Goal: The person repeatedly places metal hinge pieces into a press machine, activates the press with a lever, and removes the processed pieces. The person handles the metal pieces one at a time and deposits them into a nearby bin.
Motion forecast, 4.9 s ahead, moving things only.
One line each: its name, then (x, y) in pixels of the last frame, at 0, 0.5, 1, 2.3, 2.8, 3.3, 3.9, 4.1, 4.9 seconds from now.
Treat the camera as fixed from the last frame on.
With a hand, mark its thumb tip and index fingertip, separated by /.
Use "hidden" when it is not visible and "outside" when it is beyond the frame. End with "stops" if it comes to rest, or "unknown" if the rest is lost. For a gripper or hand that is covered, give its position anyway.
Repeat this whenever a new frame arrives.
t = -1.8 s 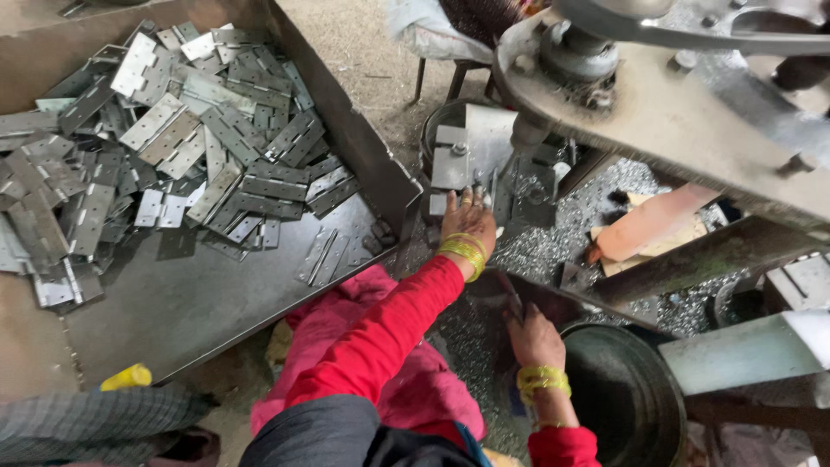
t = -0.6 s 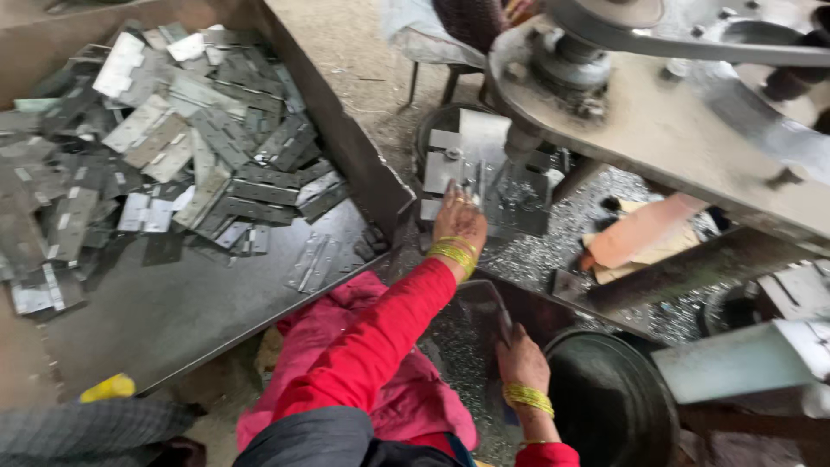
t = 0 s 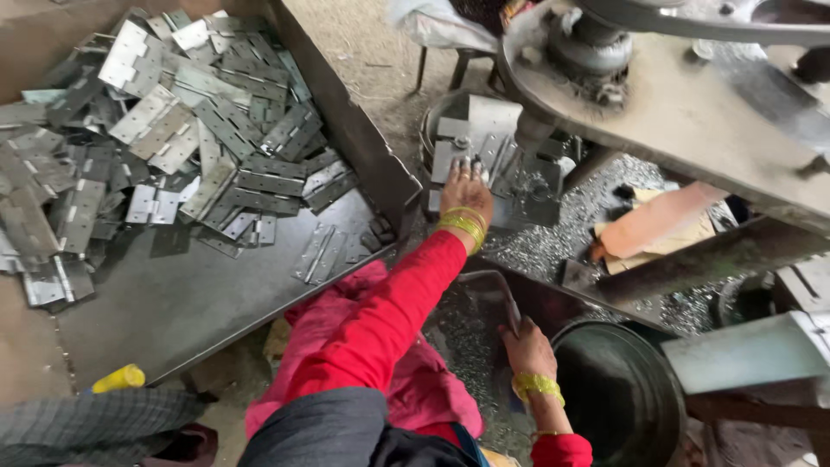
press lever handle: (510, 306) (512, 301) (512, 300) (521, 280) (534, 236) (550, 242) (510, 249) (510, 257) (510, 277)
steel hinge: (493, 160) (493, 144) (496, 142) (484, 153) (491, 137) stops
steel hinge: hidden hidden hidden hidden hidden (273, 175) (310, 247) (376, 249) (476, 199)
left hand: (483, 191)/(480, 174) (484, 183)/(478, 160) (489, 180)/(481, 166) (470, 194)/(476, 187) (286, 207)/(280, 179) (291, 169)/(286, 154) (289, 263)/(290, 256) (346, 244)/(364, 231) (484, 236)/(484, 201)
right hand: (501, 323)/(518, 324) (505, 324)/(523, 327) (509, 321)/(527, 321) (514, 312)/(535, 314) (572, 241)/(576, 245) (592, 246)/(592, 249) (531, 261)/(542, 260) (527, 271)/(538, 273) (504, 303)/(531, 285)

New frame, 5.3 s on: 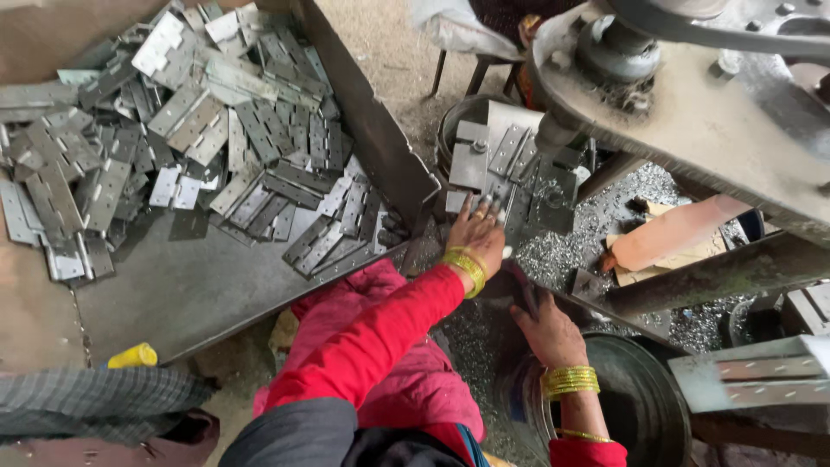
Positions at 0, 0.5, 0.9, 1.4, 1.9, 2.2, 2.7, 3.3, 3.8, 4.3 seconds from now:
press lever handle: (521, 283) (523, 259) (523, 262) (528, 283) (526, 284) (524, 301) (529, 291) (520, 305) (526, 269) (544, 272)
steel hinge: (499, 205) (506, 205) (504, 191) (503, 190) (505, 178) (507, 174) (511, 163) (511, 148) (508, 188) (508, 203)
left hand: (497, 239)/(503, 215) (512, 242)/(500, 200) (501, 221)/(504, 196) (501, 226)/(501, 204) (504, 204)/(498, 182) (499, 205)/(493, 189) (506, 196)/(499, 174) (504, 179)/(496, 165) (498, 243)/(495, 210) (552, 206)/(547, 194)
right hand: (513, 308)/(541, 284) (518, 275)/(543, 277) (523, 284)/(548, 286) (527, 306)/(547, 309) (527, 311)/(546, 317) (517, 324)/(536, 327) (522, 318)/(540, 321) (515, 325)/(531, 329) (545, 271)/(578, 262) (563, 260)/(578, 260)

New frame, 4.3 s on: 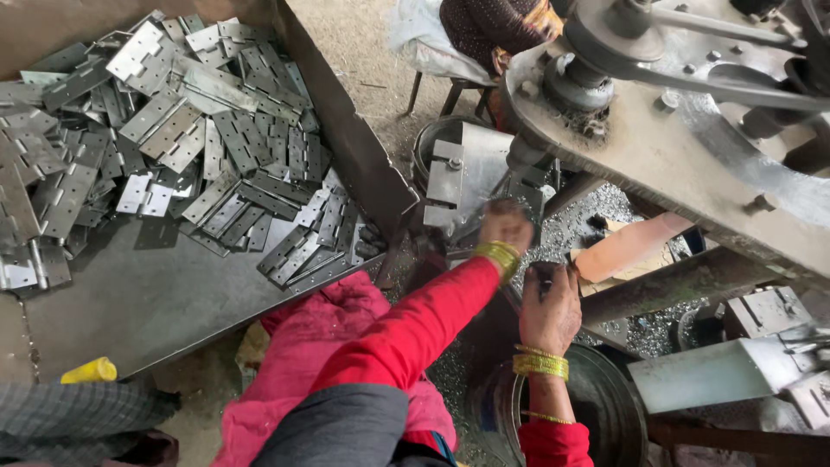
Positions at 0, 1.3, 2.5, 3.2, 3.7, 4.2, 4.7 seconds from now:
press lever handle: (514, 283) (490, 320) (497, 309) (495, 312) (503, 266) (498, 260) (494, 268)
steel hinge: (480, 218) (475, 190) (482, 176) (481, 169) (477, 160) stops
steel hinge: (288, 256) (288, 256) (288, 256) (288, 256) (297, 257) (298, 257) (393, 229)
left hand: (521, 222)/(516, 210) (480, 222)/(473, 202) (474, 207)/(472, 186) (477, 205)/(480, 183) (294, 256)/(276, 236) (303, 262)/(277, 264) (376, 235)/(386, 215)
right hand: (531, 271)/(545, 271) (484, 338)/(499, 340) (492, 327)/(512, 325) (490, 339)/(506, 340) (525, 273)/(552, 271) (518, 269)/(539, 271) (502, 273)/(520, 281)

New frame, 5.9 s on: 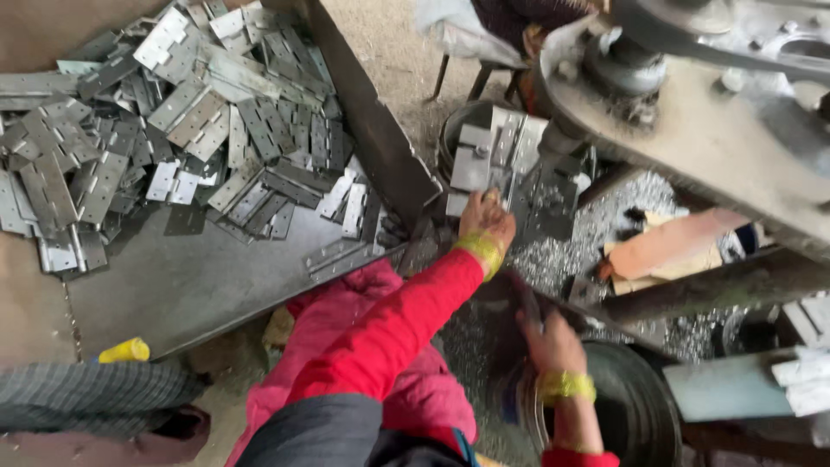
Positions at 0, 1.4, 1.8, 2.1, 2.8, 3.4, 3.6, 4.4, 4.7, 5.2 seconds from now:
press lever handle: (525, 296) (517, 314) (517, 317) (522, 295) (521, 275) (533, 282) (530, 285) (518, 273) (519, 282) (521, 291)
steel hinge: (499, 192) (508, 164) (513, 157) (514, 158) (510, 183) (530, 191) (525, 194) (503, 196) stops
left hand: (503, 221)/(496, 218) (499, 203)/(498, 188) (503, 197)/(499, 185) (501, 192)/(503, 172) (493, 216)/(498, 189) (553, 210)/(557, 193) (527, 226)/(527, 211) (516, 230)/(500, 192) (505, 207)/(498, 179) (505, 224)/(495, 199)
right hand: (521, 316)/(540, 318) (509, 337)/(528, 338) (511, 327)/(530, 330) (520, 316)/(542, 319) (532, 283)/(559, 273) (542, 280)/(555, 280) (544, 281)/(554, 282) (537, 283)/(550, 285) (526, 296)/(544, 299) (516, 311)/(540, 315)

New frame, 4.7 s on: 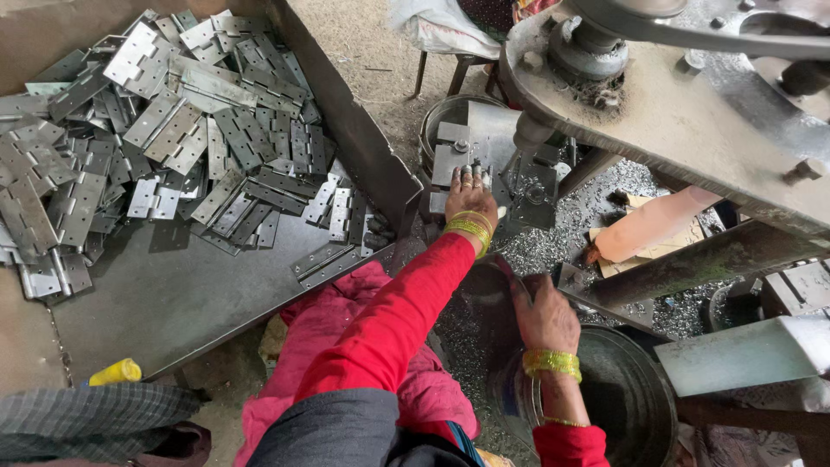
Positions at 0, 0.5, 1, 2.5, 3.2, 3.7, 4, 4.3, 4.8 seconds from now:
press lever handle: (507, 272) (510, 282) (510, 295) (509, 298) (511, 286) (511, 286) (510, 299) (513, 282) (512, 283)
left hand: (489, 200)/(480, 173) (490, 217)/(479, 192) (490, 224)/(479, 199) (491, 226)/(481, 208) (488, 229)/(478, 218) (489, 211)/(479, 201) (483, 209)/(477, 191) (483, 215)/(477, 212) (485, 218)/(477, 203)
right hand: (514, 287)/(533, 288) (507, 302)/(531, 304) (503, 312)/(524, 311) (505, 310)/(524, 313) (509, 307)/(530, 309) (509, 307)/(529, 309) (505, 317)/(523, 319) (509, 297)/(530, 292) (507, 301)/(530, 298)

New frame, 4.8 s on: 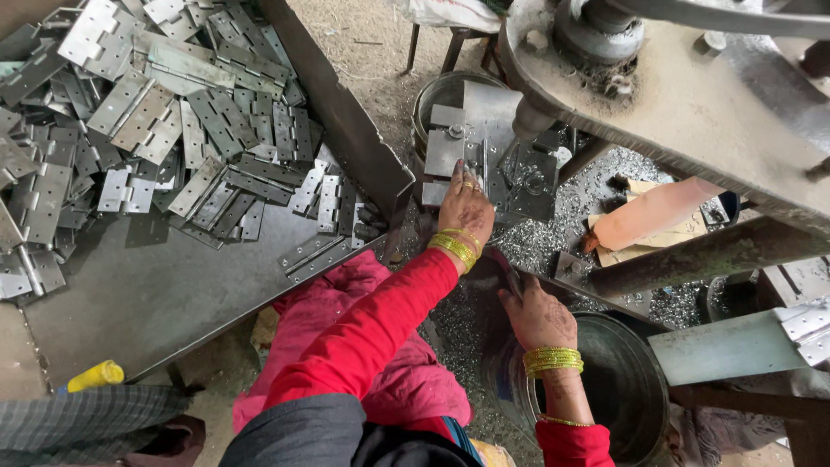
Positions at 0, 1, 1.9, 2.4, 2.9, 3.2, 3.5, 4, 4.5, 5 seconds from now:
press lever handle: (508, 275) (511, 277) (511, 280) (510, 279) (512, 280) (508, 287) (505, 296) (518, 246) (518, 241) (509, 239)
steel hinge: (481, 165) (480, 163) (491, 144) (491, 135) (494, 133) (495, 134) (494, 133) (489, 140) stops
steel hinge: (335, 205) (335, 205) (335, 205) (335, 205) (335, 205) (335, 205) (335, 205) (335, 205) (336, 196) (313, 214)
left hand: (481, 207)/(472, 191) (477, 198)/(472, 180) (483, 173)/(478, 151) (482, 169)/(481, 155) (487, 164)/(483, 139) (486, 166)/(482, 152) (484, 167)/(480, 150) (306, 236)/(299, 212) (342, 213)/(319, 201) (293, 205)/(275, 201)
right hand: (503, 294)/(526, 289) (506, 297)/(527, 300) (509, 300)/(530, 302) (508, 299)/(530, 296) (507, 297)/(530, 297) (504, 304)/(525, 305) (501, 318)/(517, 319) (537, 264)/(564, 256) (541, 241)/(563, 241) (533, 244)/(551, 245)

